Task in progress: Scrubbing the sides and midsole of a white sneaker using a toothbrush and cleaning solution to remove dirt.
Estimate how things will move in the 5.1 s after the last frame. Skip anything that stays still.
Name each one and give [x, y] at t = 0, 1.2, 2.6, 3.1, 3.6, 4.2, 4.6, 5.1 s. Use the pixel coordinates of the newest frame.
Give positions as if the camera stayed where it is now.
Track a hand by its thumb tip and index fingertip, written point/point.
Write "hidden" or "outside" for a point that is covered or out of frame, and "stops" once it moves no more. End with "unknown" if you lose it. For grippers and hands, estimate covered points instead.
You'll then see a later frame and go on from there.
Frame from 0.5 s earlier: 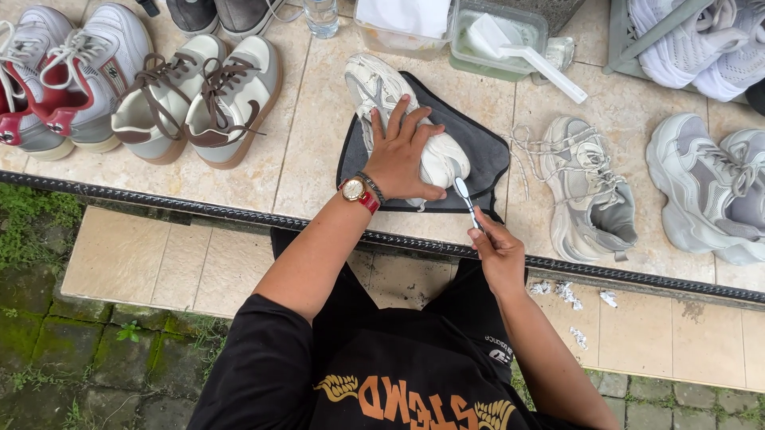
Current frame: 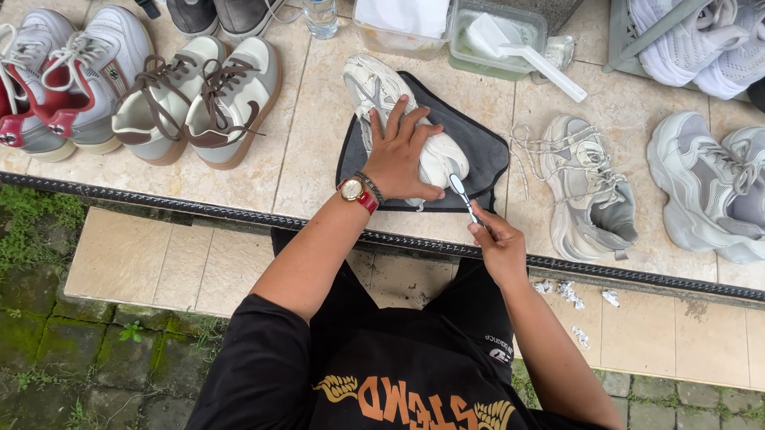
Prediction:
off-white sneaker: [404, 125] [405, 122] [450, 124] [463, 126] [437, 107] [424, 103] [435, 115] [436, 105]
white and blue toothbrush: [467, 203] [482, 193] [513, 198] [514, 190] [478, 181] [473, 151] [481, 150] [482, 134]
left hand: [442, 196]/[437, 132] [445, 193]/[440, 132] [463, 163]/[467, 79] [469, 149]/[483, 84] [452, 145]/[444, 63] [443, 140]/[432, 56] [451, 150]/[448, 73] [453, 141]/[445, 61]
right hand: [471, 224]/[474, 203] [483, 211]/[489, 188] [509, 222]/[520, 192] [509, 222]/[521, 192] [480, 215]/[487, 186] [476, 183]/[484, 153] [482, 184]/[490, 155] [481, 168]/[491, 136]

